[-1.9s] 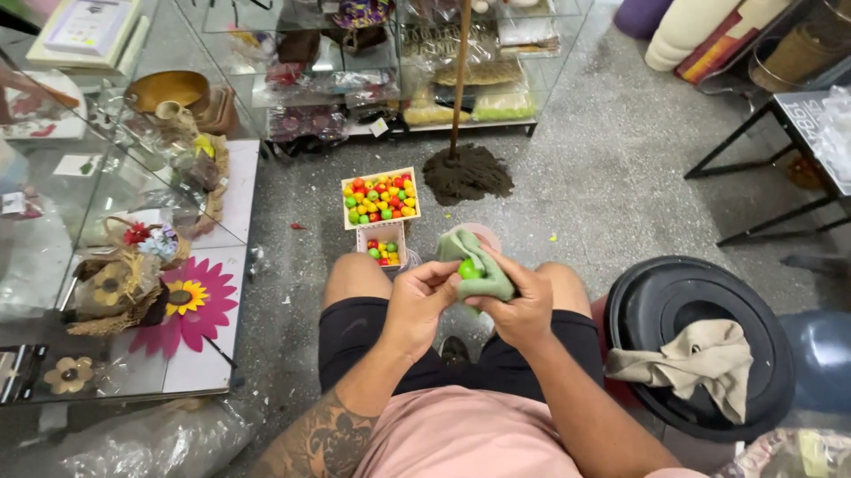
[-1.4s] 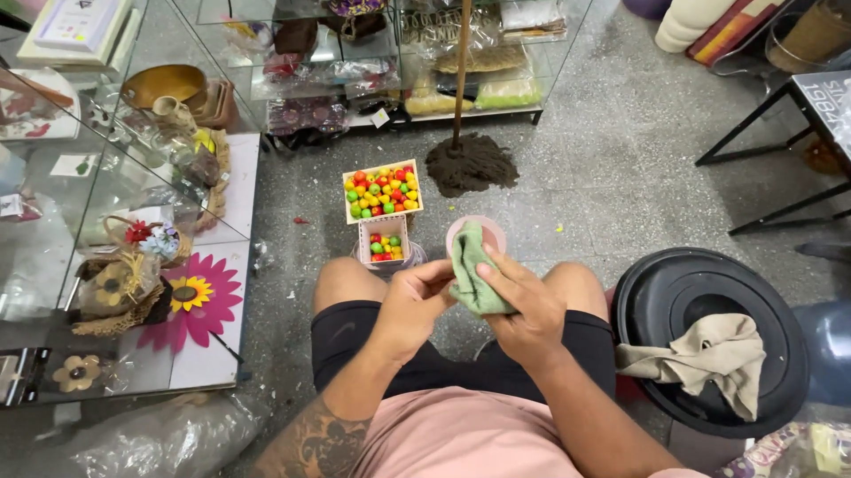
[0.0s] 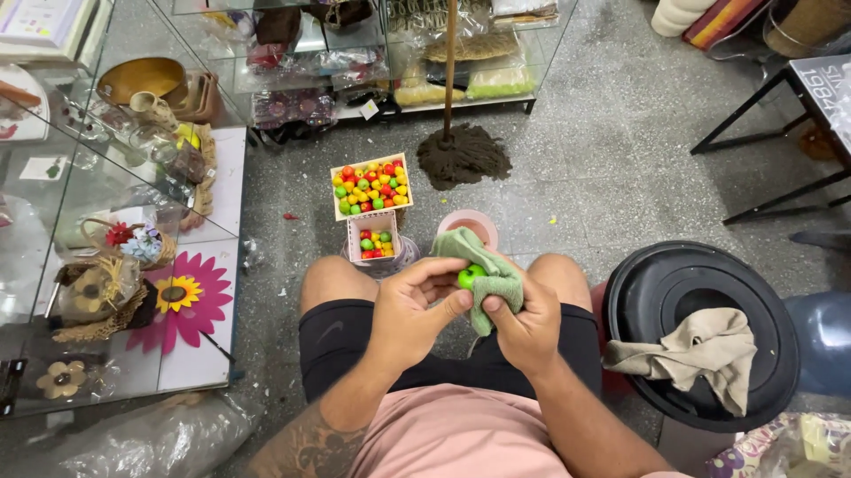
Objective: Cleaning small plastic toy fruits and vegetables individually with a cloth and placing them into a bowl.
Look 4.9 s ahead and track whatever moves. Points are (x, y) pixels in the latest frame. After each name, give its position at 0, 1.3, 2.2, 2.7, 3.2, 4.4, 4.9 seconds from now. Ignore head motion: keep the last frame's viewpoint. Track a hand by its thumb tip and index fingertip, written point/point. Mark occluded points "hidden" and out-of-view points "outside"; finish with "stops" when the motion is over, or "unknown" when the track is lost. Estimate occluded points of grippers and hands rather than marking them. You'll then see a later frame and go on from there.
green cleaning cloth: (487, 276) (461, 207) (455, 130) (488, 121) (517, 125) (474, 133) (470, 135)
green toy apple: (469, 278) (451, 211) (451, 169) (455, 183) (479, 241) stops
left hand: (477, 295)/(466, 262) (450, 210)/(440, 184) (442, 143)/(440, 127) (449, 159)/(446, 145) (413, 211)/(413, 203) (371, 245)/(373, 252) (375, 242)/(376, 250)
right hand: (488, 291)/(489, 247) (460, 195)/(462, 218) (453, 125)/(457, 140) (503, 104)/(499, 119) (536, 108)/(527, 114) (484, 113)/(486, 131) (488, 120)/(483, 133)

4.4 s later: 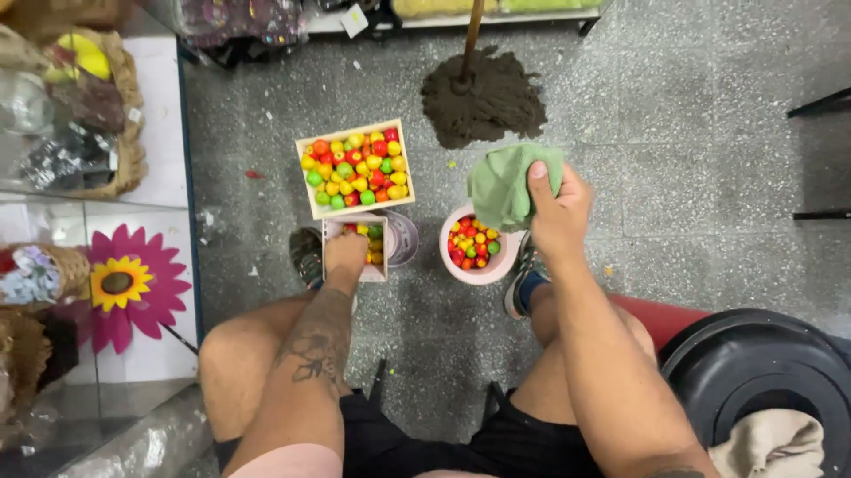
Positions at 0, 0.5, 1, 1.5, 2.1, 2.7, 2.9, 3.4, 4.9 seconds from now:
green cleaning cloth: (511, 186) (503, 182) (502, 179) (464, 171) (460, 173) (443, 185) (443, 182) (442, 184) (450, 186)
green toy apple: hidden hidden (433, 232) (435, 164) (445, 186) (434, 175) (433, 175) (427, 172) (436, 181)
left hand: (353, 241)/(356, 249) (358, 241)/(360, 249) (437, 245)/(424, 225) (426, 175)/(419, 143) (448, 201)/(438, 166) (434, 183)/(432, 160) (433, 187)/(427, 161) (415, 175)/(417, 154) (432, 185)/(431, 167)
right hand: (532, 155)/(530, 184) (536, 162)/(524, 180) (525, 183)/(527, 149) (467, 176)/(464, 165) (460, 179)/(465, 158) (457, 170)/(448, 155) (442, 183)/(448, 152) (434, 193)/(442, 150) (435, 182)/(443, 159)

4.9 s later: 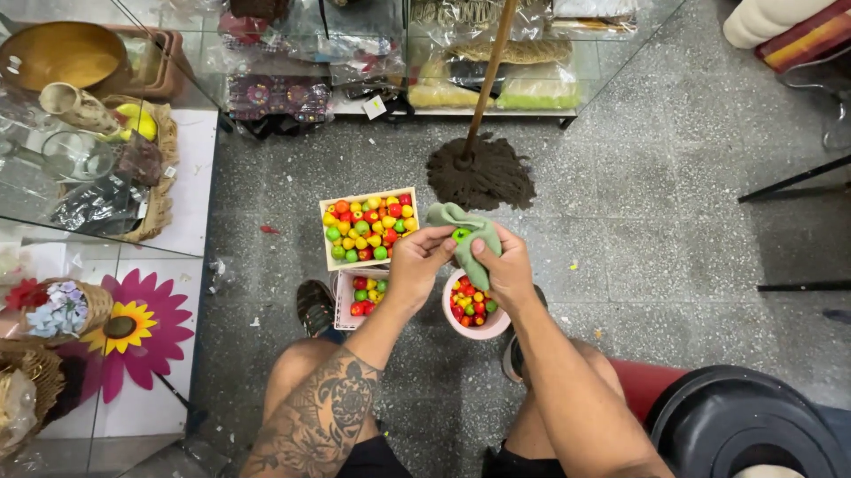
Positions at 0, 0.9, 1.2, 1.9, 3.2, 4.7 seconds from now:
right hand: (463, 235)/(467, 217) (474, 224)/(470, 216) (469, 226)/(462, 217) (447, 248)/(456, 230) (441, 254)/(463, 222) (475, 247)/(470, 214)

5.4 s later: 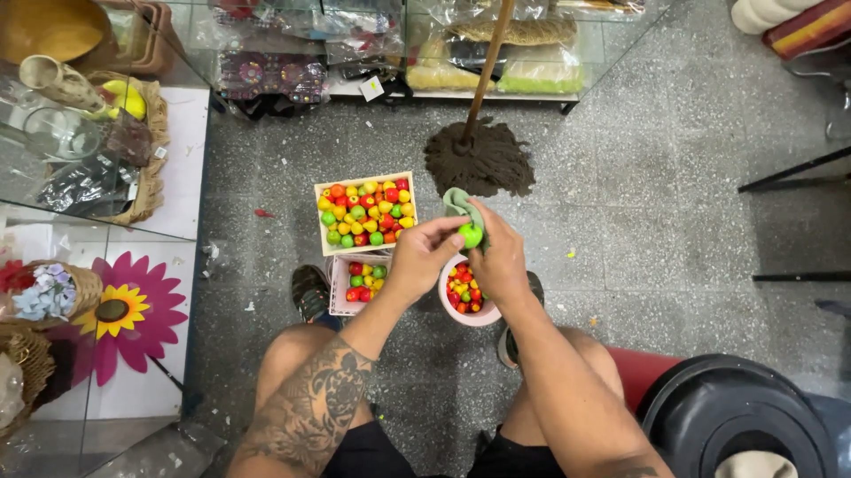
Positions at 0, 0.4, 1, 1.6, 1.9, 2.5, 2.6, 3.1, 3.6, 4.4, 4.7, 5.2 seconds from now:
green toy apple: (469, 235) (457, 222) (459, 228) (462, 227) (469, 232) (452, 220) (454, 219) (439, 215) (455, 223) (450, 220) (458, 224) (451, 219)
left hand: (466, 236)/(469, 214) (453, 223)/(453, 205) (462, 228)/(453, 212) (460, 232)/(454, 211) (468, 243)/(464, 219) (449, 223)/(446, 213) (450, 221)/(447, 212) (436, 217)/(442, 215) (459, 229)/(450, 211) (456, 227)/(447, 204) stops
right hand: (469, 235)/(469, 199) (476, 232)/(477, 197) (481, 218)/(482, 198) (485, 213)/(481, 202) (485, 211)/(482, 199) (469, 222)/(477, 203) (474, 220)/(481, 202) (448, 235)/(460, 220) (472, 226)/(484, 208) (470, 223)/(472, 204) (475, 219)/(476, 205) (462, 225)/(474, 204)

